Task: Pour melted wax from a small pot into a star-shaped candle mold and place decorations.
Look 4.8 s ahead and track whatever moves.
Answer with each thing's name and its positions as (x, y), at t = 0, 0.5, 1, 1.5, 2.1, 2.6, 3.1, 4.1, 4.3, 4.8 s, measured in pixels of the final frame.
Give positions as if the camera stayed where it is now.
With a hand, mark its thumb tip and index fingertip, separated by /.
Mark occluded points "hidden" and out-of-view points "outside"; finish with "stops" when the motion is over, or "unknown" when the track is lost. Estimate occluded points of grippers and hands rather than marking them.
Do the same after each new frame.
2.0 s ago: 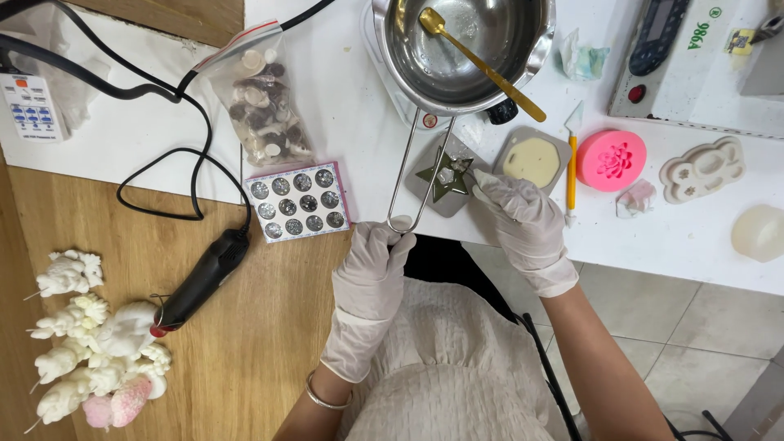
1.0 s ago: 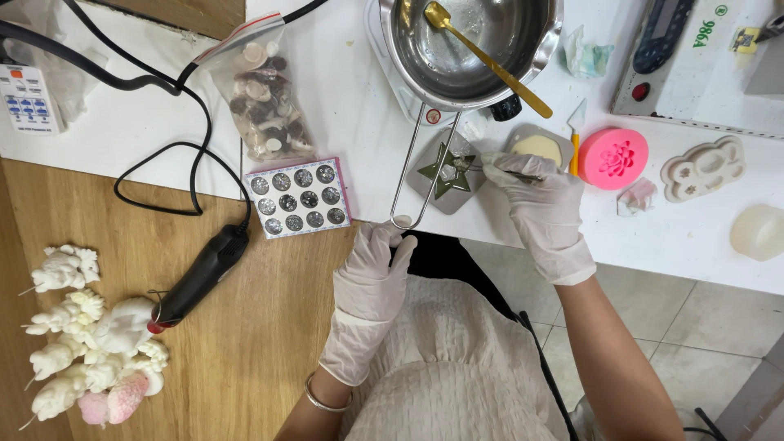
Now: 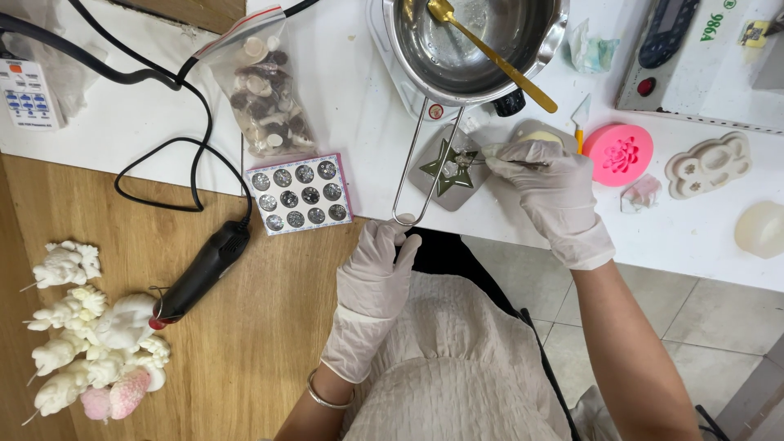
metal tweezers: (508, 160) (506, 148) (495, 132) (478, 156) hidden hidden (533, 176) (512, 166) (511, 160) (507, 200)
left hand: (416, 241)/(405, 225) (415, 242)/(404, 225) (412, 242)/(401, 224) (412, 243)/(401, 228) (413, 245)/(402, 226) (412, 246)/(401, 228) (433, 241)/(426, 218) (425, 243)/(415, 230) (426, 240)/(417, 224) (421, 206)/(426, 178)
right hand: (493, 164)/(497, 155) (488, 156)/(495, 148) (496, 145)/(484, 134) (496, 169)/(473, 154) (493, 157)/(462, 159) (494, 154)/(461, 153) (514, 174)/(522, 166) (495, 162)/(502, 154) (495, 159)/(501, 151) (497, 189)/(510, 182)

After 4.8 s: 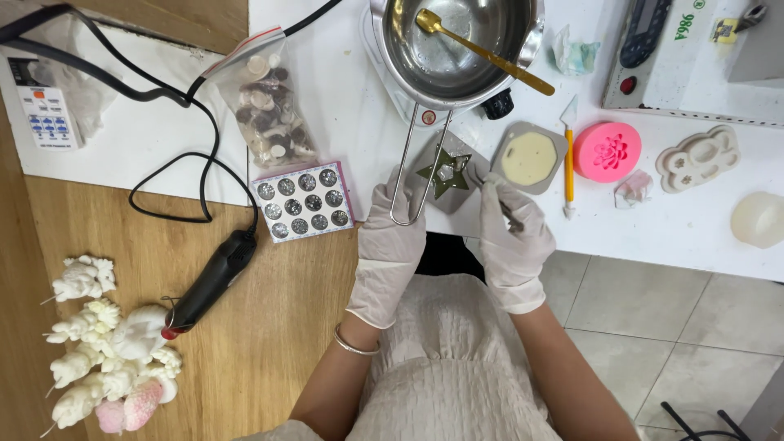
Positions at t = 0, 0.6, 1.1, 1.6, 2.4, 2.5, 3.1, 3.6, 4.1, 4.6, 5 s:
metal tweezers: (496, 201) (486, 204) (489, 197) (487, 187) (503, 195) (503, 195) (509, 188) (494, 180) (481, 173) (472, 172) (467, 173)
left hand: (413, 211)/(417, 183) (421, 206)/(417, 193) (417, 215)/(423, 194) (424, 202)/(407, 190) (424, 204)/(405, 190) (424, 205)/(404, 190) (427, 206)/(409, 189) (425, 203)/(406, 189) (426, 201)/(405, 183) (428, 202)/(406, 183) (422, 207)/(407, 184)
right hand: (485, 190)/(498, 183) (475, 189)/(484, 184) (474, 186)/(488, 188) (475, 180)/(485, 179) (494, 191)/(500, 183) (495, 191)/(501, 184) (496, 180)/(501, 178) (480, 177)/(490, 173) (474, 169)/(479, 165) (473, 175)/(472, 165) (465, 176)/(472, 173)

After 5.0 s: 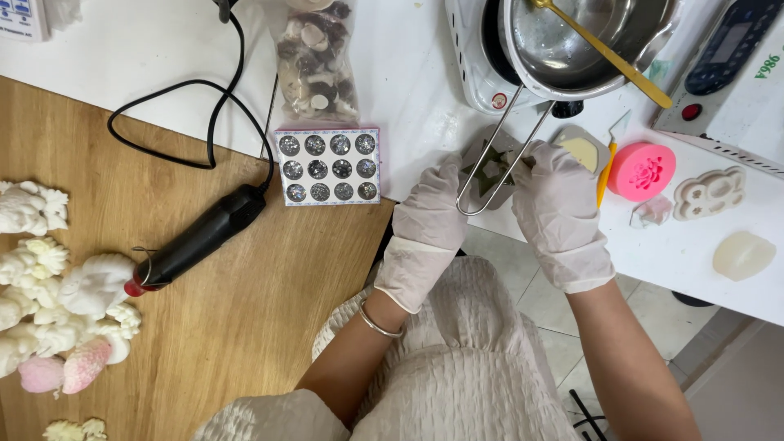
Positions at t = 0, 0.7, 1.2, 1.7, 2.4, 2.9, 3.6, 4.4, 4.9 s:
metal tweezers: (522, 160) (510, 158) (522, 164) (562, 204) (543, 192) (551, 182) (556, 167) (544, 171) (548, 175)
right hand: (520, 164)/(527, 161) (514, 169)/(511, 155) (517, 166)/(526, 160) (557, 197)/(566, 197) (537, 186)/(548, 178) (539, 176)/(551, 170) (547, 156)/(555, 161) (536, 166)/(549, 166) (538, 170)/(547, 167)

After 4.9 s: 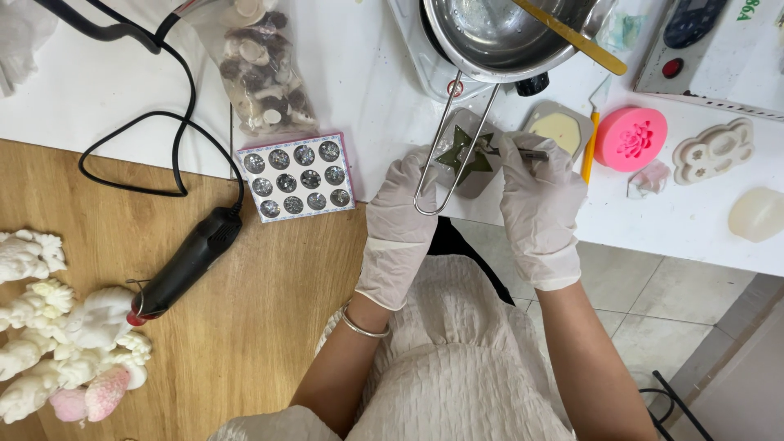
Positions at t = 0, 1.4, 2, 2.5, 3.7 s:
metal tweezers: (516, 151) (521, 162) (600, 177) outside outside
left hand: (433, 171)/(424, 158) (433, 169)/(424, 154) (430, 190)/(436, 170) (435, 206)/(416, 160) (413, 235)/(401, 204)
right hand: (505, 146)/(513, 142) (512, 156)/(524, 150) (599, 160)/(608, 153) outside outside

